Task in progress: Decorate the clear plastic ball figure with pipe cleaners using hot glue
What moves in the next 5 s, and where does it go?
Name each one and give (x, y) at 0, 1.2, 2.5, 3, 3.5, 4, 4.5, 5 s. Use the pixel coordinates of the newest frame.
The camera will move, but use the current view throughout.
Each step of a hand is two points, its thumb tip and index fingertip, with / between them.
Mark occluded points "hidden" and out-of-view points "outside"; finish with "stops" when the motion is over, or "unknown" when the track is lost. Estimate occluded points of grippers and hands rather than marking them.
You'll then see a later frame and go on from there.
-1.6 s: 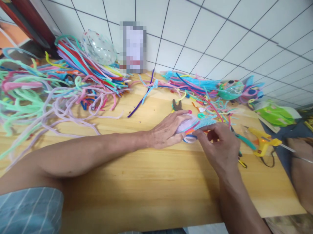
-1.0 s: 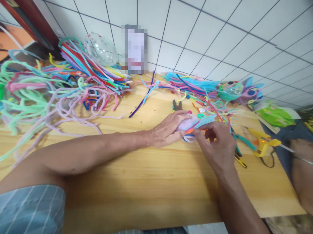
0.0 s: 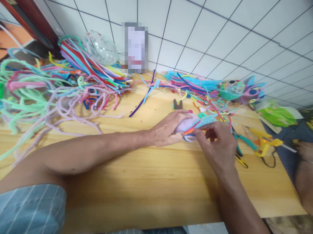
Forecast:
orange pipe cleaner: (191, 130) (193, 130) (194, 129) (194, 129) (194, 130) (191, 147) (209, 151) (210, 153)
right hand: (197, 129)/(200, 131) (197, 130)/(199, 132) (199, 127)/(201, 130) (200, 127)/(201, 131) (199, 131)/(197, 132) (195, 146)/(191, 146) (235, 145)/(234, 144) (238, 147)/(241, 146)

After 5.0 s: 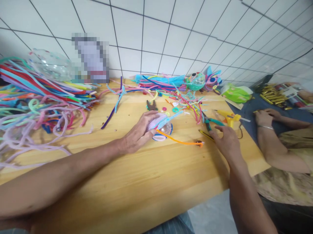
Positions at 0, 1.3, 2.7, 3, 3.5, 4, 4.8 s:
orange pipe cleaner: (179, 142) (178, 142) (170, 144) (162, 135) (163, 136) (162, 136) (167, 138)
yellow hot glue gun: (230, 118) hidden (184, 149) (187, 150) (188, 150) (189, 152) (195, 151)
left hand: (155, 131)/(161, 116) (156, 134)/(162, 117) (157, 137)/(163, 118) stops

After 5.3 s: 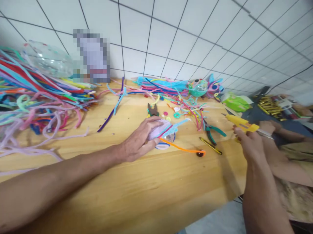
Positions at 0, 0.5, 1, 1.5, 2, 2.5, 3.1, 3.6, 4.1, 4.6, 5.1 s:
orange pipe cleaner: (182, 149) (182, 149) (164, 140) (165, 139) (162, 138) (161, 136) (162, 135) stops
yellow hot glue gun: (242, 124) (233, 126) (230, 126) stops
right hand: (238, 126)/(233, 129) (224, 127)/(238, 137) (172, 145)/(165, 142) (176, 138)/(168, 138) (175, 136)/(167, 135) (175, 134)/(169, 134) (176, 134)/(169, 135) (176, 132)/(170, 134) (175, 133)/(169, 134) (171, 135)/(168, 137) (174, 138)/(165, 137)

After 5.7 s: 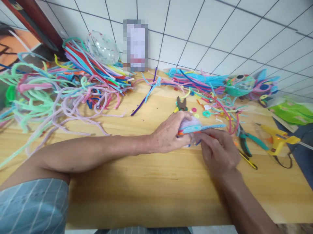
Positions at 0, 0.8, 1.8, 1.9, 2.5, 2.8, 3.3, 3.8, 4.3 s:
clear ball figure with lilac and blue pipe cleaners: (189, 130) (189, 130) (187, 130) (187, 130) (187, 131) (190, 131) (186, 133) (186, 135) (189, 135)
orange pipe cleaner: (186, 133) (188, 134) (187, 130) (187, 130) (190, 129) (193, 129) (187, 129) (199, 135) (201, 135)
left hand: (191, 137)/(192, 121) (197, 142)/(191, 121) (192, 138)/(188, 119) (191, 139)/(188, 119) (186, 131)/(187, 120) (188, 131)/(188, 118) (199, 116)/(193, 123) (188, 137)/(188, 129) (191, 137)/(192, 130)
right hand: (201, 137)/(195, 135) (204, 139)/(196, 133) (203, 137)/(196, 132) (203, 137)/(197, 132) (204, 137)/(198, 132) (202, 140)/(200, 131) (189, 144)/(198, 129) (186, 150)/(191, 135) (196, 146)/(194, 135)

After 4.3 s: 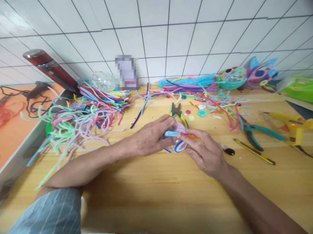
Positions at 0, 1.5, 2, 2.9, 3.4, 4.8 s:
orange pipe cleaner: (190, 136) (190, 140) (189, 140) (198, 152) (209, 147) (206, 135)
yellow hot glue gun: (295, 125) (295, 125) (295, 125) (295, 125) (295, 125) (226, 165)
left hand: (177, 139)/(178, 132) (179, 141)/(185, 130) (180, 143)/(187, 132) (178, 147)/(186, 138) (183, 147)/(189, 133) (184, 147)/(186, 127)
right hand: (189, 146)/(181, 136) (191, 143)/(181, 140) (191, 142)/(183, 142) (203, 164)/(195, 155) (298, 145)/(308, 143) (219, 162)/(211, 156)

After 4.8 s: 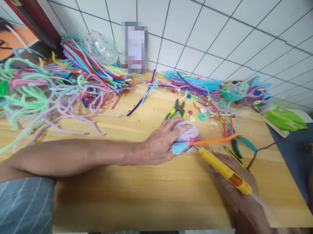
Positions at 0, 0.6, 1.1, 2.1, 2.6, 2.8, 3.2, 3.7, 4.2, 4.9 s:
orange pipe cleaner: (215, 140) (217, 144) (220, 145) stops
yellow hot glue gun: (225, 172) (221, 178) (219, 180) (219, 182) stops
left hand: (187, 148)/(195, 128) (182, 149)/(197, 130) stops
right hand: (215, 167)/(210, 160) (214, 172)/(206, 164) (215, 174)/(207, 165) (209, 176)/(207, 170) (211, 179)/(208, 173) (211, 179)/(208, 173) (212, 180)/(208, 174) (212, 179)/(208, 174) (211, 178)/(208, 174) (211, 175)/(210, 175)

